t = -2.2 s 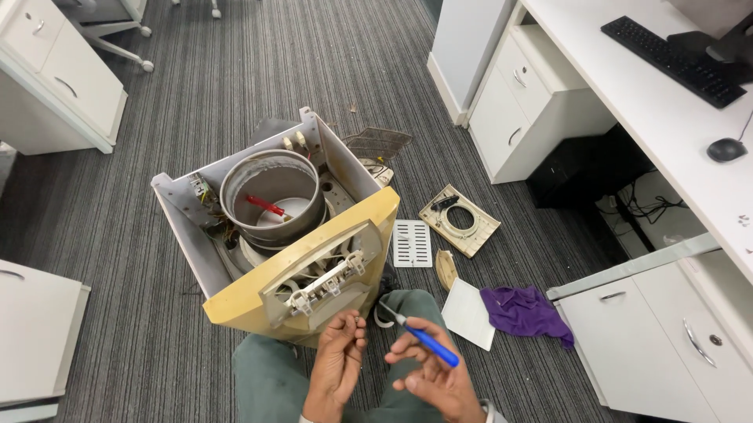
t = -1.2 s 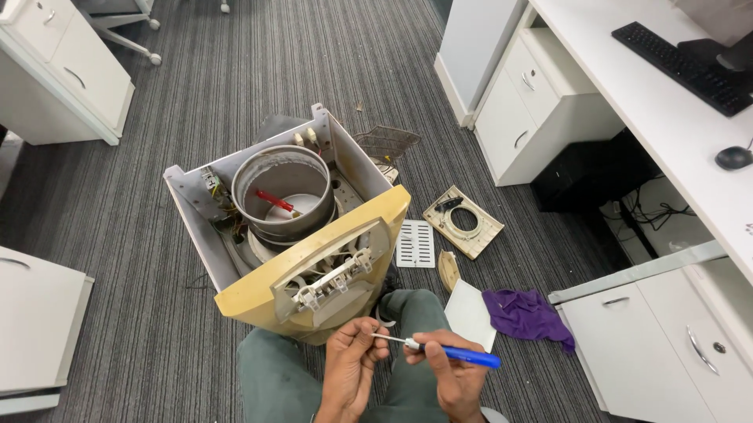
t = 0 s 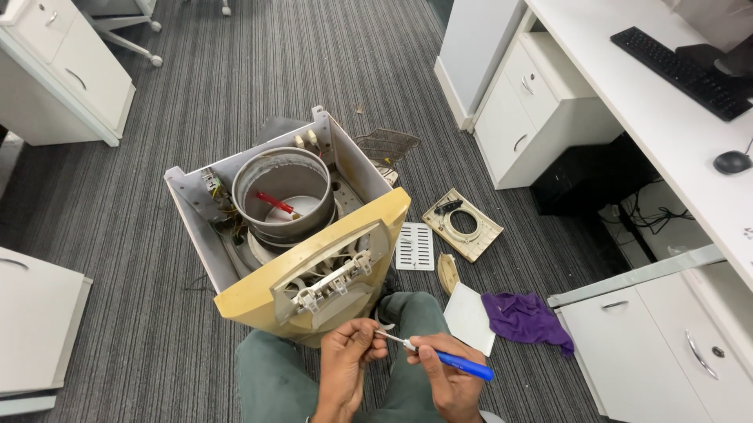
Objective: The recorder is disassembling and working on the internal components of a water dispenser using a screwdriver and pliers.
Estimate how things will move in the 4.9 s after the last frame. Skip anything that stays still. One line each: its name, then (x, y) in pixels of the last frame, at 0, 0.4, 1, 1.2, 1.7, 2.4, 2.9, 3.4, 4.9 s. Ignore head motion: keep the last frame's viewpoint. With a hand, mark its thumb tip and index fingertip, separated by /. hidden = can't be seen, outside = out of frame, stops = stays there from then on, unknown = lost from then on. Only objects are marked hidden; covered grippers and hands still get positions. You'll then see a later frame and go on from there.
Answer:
blue-handled screwdriver: (435, 354) (418, 361) (407, 329) (392, 324) (388, 310) (387, 309) (391, 312) (389, 307) (388, 304)
left hand: (365, 323)/(376, 324) (367, 314)/(372, 306) (377, 289)/(382, 287) (371, 283)/(375, 282) (365, 277)/(368, 274) stops
right hand: (424, 345)/(415, 338) (407, 358)/(399, 346) (413, 348)/(409, 315) (420, 337)/(410, 317) (395, 327)/(393, 313) (395, 326)/(393, 314) (403, 320)/(388, 320) (396, 316)/(390, 319) (396, 311)/(389, 317)

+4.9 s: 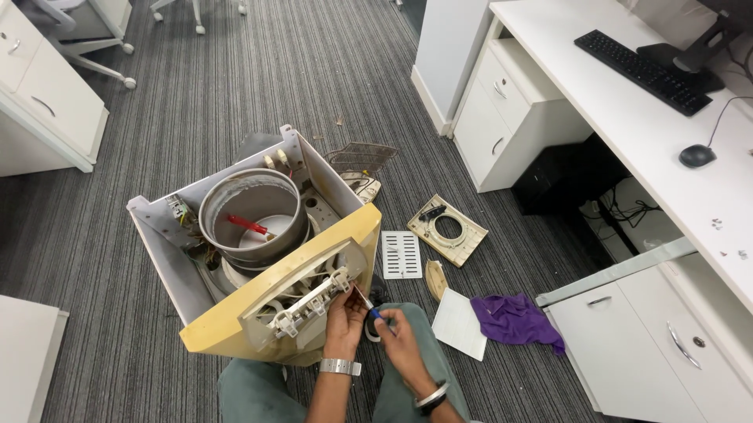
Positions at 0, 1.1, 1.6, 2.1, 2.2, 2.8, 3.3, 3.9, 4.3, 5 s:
right hand: (381, 318)/(375, 324) (382, 312)/(377, 322) (381, 310)/(378, 323) (374, 311)/(378, 309) (375, 311)/(375, 313) (373, 312)/(376, 313) (372, 311)/(374, 314) (375, 311)/(380, 309) (378, 306)/(373, 318) (379, 307)/(377, 315)

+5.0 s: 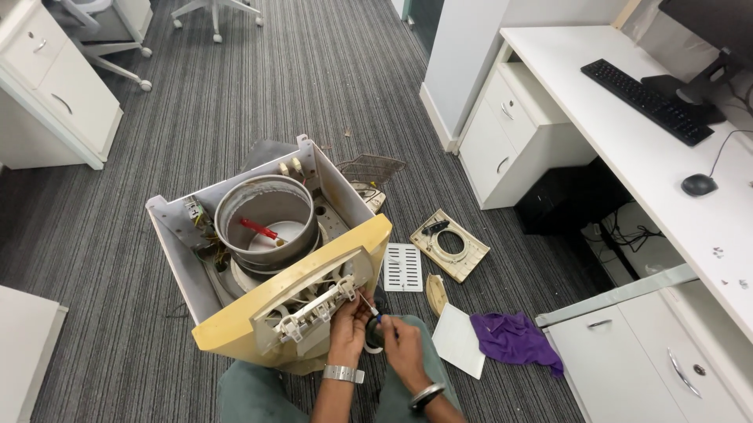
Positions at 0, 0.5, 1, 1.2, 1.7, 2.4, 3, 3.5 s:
left hand: (355, 293)/(360, 289) (353, 294)/(358, 289) (348, 298)/(343, 287) (349, 297)/(344, 287) stops
right hand: (384, 318)/(381, 326) (378, 319)/(379, 325) (376, 316)/(382, 313) (382, 309)/(376, 321) stops

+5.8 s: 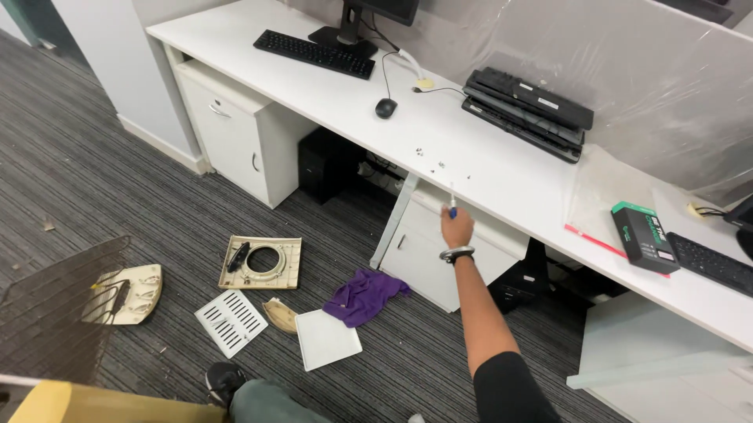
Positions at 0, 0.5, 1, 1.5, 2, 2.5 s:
blue-handled screwdriver: (453, 208) (487, 176) (457, 193) outside outside outside
right hand: (444, 206)/(447, 218) (480, 186)/(487, 183) (447, 202)/(452, 207) outside outside outside

